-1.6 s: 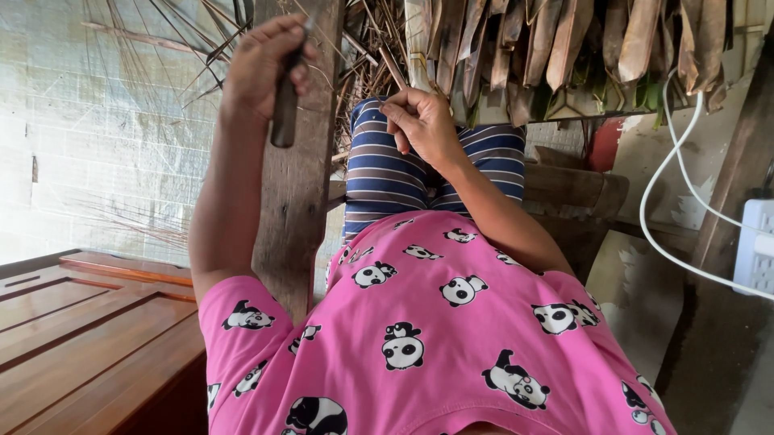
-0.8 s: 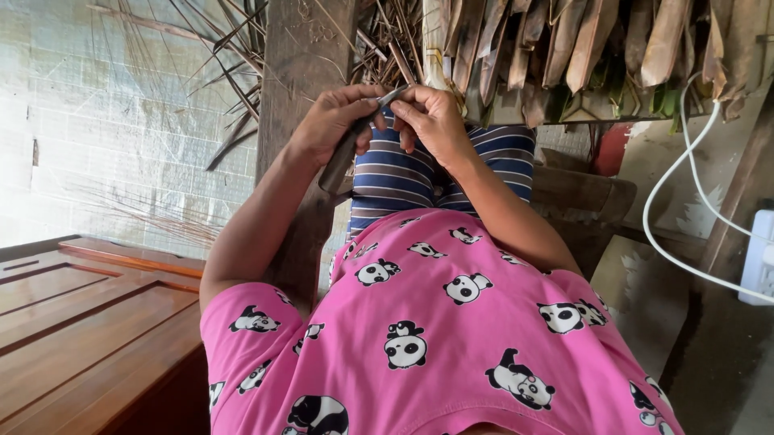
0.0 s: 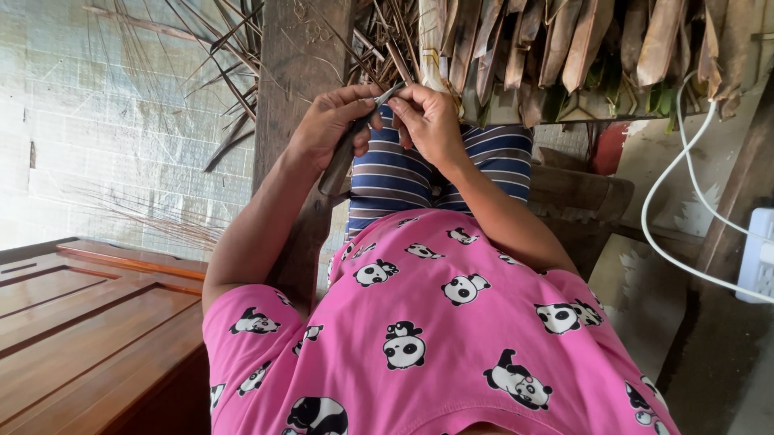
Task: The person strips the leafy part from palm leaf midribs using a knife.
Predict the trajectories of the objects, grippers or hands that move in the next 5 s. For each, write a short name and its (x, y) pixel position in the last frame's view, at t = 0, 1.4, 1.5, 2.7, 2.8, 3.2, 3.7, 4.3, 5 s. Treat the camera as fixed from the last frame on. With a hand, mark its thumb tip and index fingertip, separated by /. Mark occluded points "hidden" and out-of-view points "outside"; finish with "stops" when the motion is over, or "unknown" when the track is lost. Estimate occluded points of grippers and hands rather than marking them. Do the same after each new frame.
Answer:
small knife with dark handle: (356, 130) (348, 123) (335, 110) (353, 130) (353, 130) (331, 113) (256, 50) (351, 126) (332, 97)
thin palm leaf midrib: (380, 85) (384, 88) (382, 88) (382, 87) (381, 87) (375, 93) (372, 101) (384, 91) (385, 83)
left hand: (369, 102)/(378, 93) (363, 89)/(374, 83) (353, 74)/(363, 69) (363, 95)/(375, 81) (363, 94)/(371, 84) (340, 68)/(354, 63) outside (367, 94)/(377, 86) (348, 54)/(361, 48)

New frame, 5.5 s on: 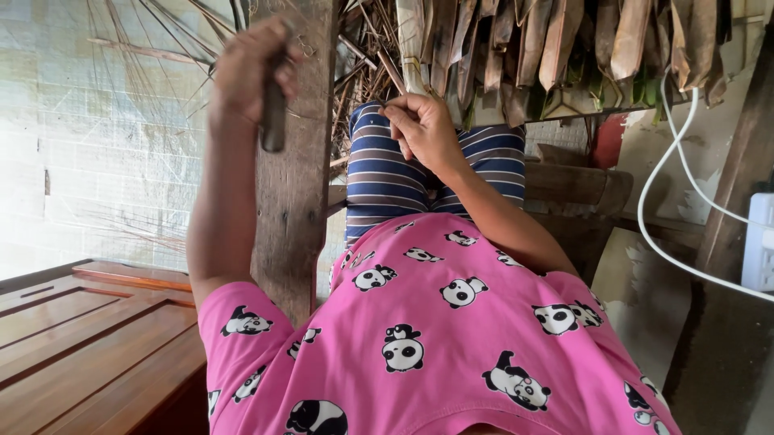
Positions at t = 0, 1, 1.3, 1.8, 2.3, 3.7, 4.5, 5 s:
small knife with dark handle: (276, 91) (270, 74) (276, 84) (332, 112) (300, 79) (348, 132) (322, 109) (246, 61)
left hand: (272, 21)/(280, 26) (271, 16)/(281, 5) (266, 13)/(278, 14) (346, 76)/(360, 64) (307, 28)/(321, 19) (364, 97)/(365, 92) (336, 66)/(343, 73) outside/(247, 2)
right hand: (384, 113)/(380, 119) (390, 115)/(388, 111) (393, 109)/(388, 109) (389, 105)/(385, 107) (393, 113)/(389, 114) (386, 109)/(377, 105) (388, 121)/(379, 122) (392, 128)/(383, 131)

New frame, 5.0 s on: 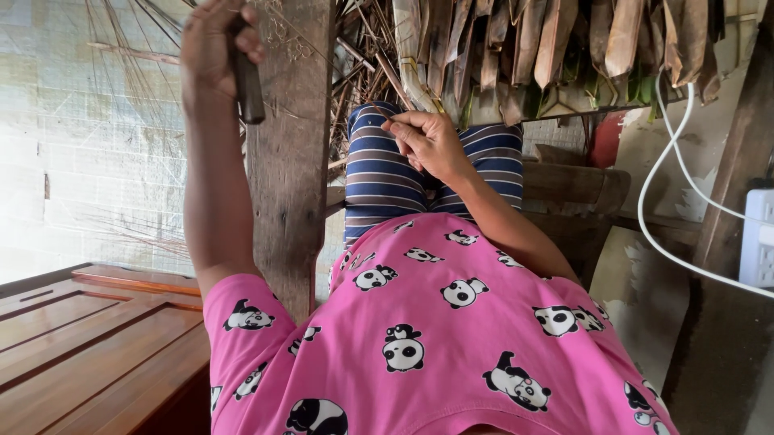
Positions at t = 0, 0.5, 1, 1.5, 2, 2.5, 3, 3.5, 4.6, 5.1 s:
small knife with dark handle: (244, 63) (345, 132) (281, 79) (289, 96) (339, 129) (276, 75) (314, 114) (314, 123) (258, 53) (233, 76)
thin palm leaf midrib: (365, 104) (377, 91) (370, 92) (368, 92) (376, 95) (363, 94) (367, 92) (371, 98) (352, 96) (367, 77)
left hand: outside/(245, 4) (363, 96)/(376, 86) (288, 20)/(297, 24) (292, 29)/(301, 25) (356, 90)/(369, 82) (279, 16)/(292, 6) (317, 59)/(332, 44) (329, 80)/(341, 74) (252, 20)/(255, 9) (248, 15)/(248, 19)
right hand: (390, 128)/(381, 132) (388, 109)/(378, 104) (392, 118)/(385, 110) (390, 108)/(382, 110) (388, 106)/(377, 111) (385, 119)/(375, 124) (382, 106)/(369, 111) (369, 112)/(355, 121) (367, 126)/(360, 124) (383, 113)/(375, 112)

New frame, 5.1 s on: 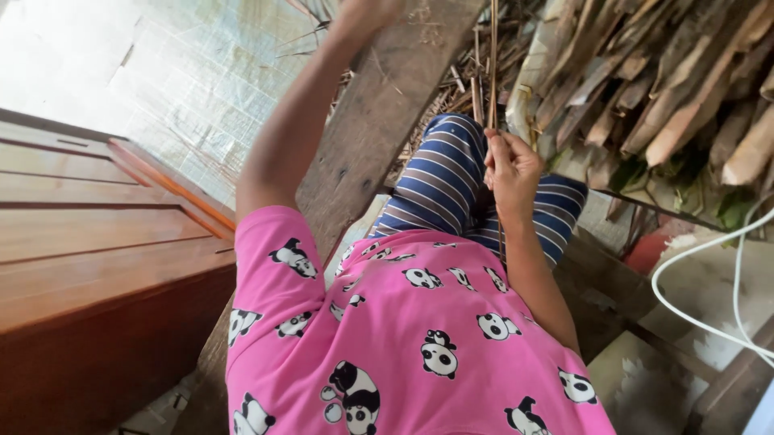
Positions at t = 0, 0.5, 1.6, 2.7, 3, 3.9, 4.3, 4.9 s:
small knife with dark handle: (364, 46) hidden (413, 79) (425, 92) (383, 41) (399, 73) (433, 141) (417, 88)
thin palm leaf midrib: (493, 103) (496, 107) (480, 102) (490, 100) (491, 106) (493, 104) (486, 113) (479, 108)
right hand: (491, 140)/(483, 136) (492, 138)/(490, 126) (479, 141)/(481, 126) (492, 140)/(496, 124) (493, 141)/(496, 126) (495, 138)/(500, 122) (483, 138)/(483, 124) (483, 143)/(479, 131)

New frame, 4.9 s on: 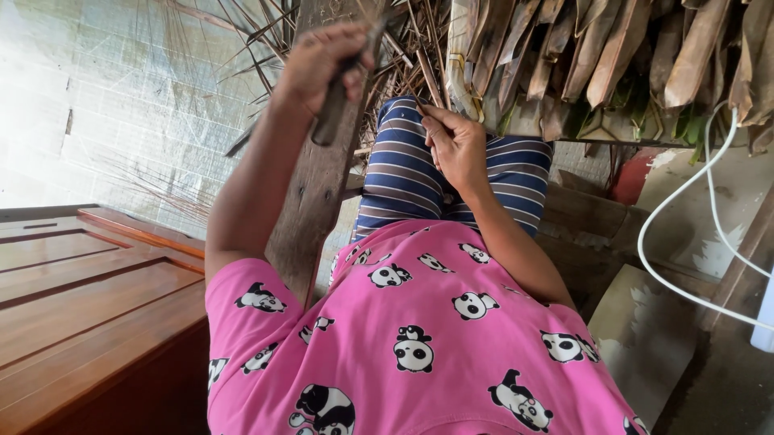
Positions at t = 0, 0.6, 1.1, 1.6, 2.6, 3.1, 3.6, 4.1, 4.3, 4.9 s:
small knife with dark handle: (342, 82) (367, 123) (377, 134) (383, 143) (390, 141) (390, 139) (379, 114) (346, 87) (378, 125) (350, 95)
thin palm leaf midrib: (409, 87) (409, 94) (416, 95) (416, 101) (420, 94) (419, 94) (416, 83) stops
left hand: (358, 38)/(374, 30) (387, 84)/(401, 78) (391, 93)/(407, 83) (401, 112)/(408, 101) (407, 105)/(414, 97) (406, 105)/(411, 98) (399, 74)/(408, 71) (352, 36)/(366, 21) (397, 87)/(408, 78) (358, 37)/(369, 35)

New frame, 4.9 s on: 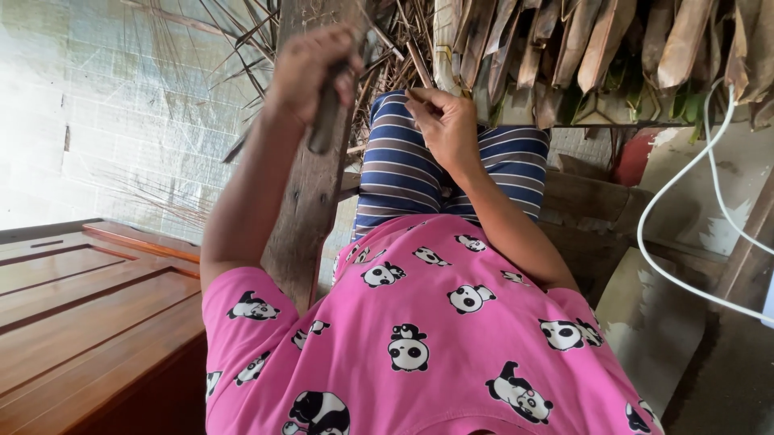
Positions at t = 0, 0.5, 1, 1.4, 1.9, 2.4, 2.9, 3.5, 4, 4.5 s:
small knife with dark handle: (334, 92) (381, 129) (370, 114) (328, 66) (369, 116) (343, 79) (364, 117) (305, 57) (370, 126) (341, 92)
left hand: (337, 31)/(349, 29) (395, 93)/(403, 82) (389, 76)/(398, 70) (338, 8)/(349, 7) (386, 75)/(399, 58) (356, 34)/(372, 28) (379, 71)/(393, 58) (314, 1)/outside (387, 87)/(401, 78) (359, 44)/(374, 42)
right hand: (406, 108)/(403, 95) (419, 102)/(416, 87) (415, 102)/(413, 85) (415, 105)/(413, 89) (414, 91)/(413, 73) (418, 97)/(416, 83) (412, 96)/(410, 84) (410, 110)/(408, 92) (409, 98)/(401, 99) (410, 108)/(401, 101)

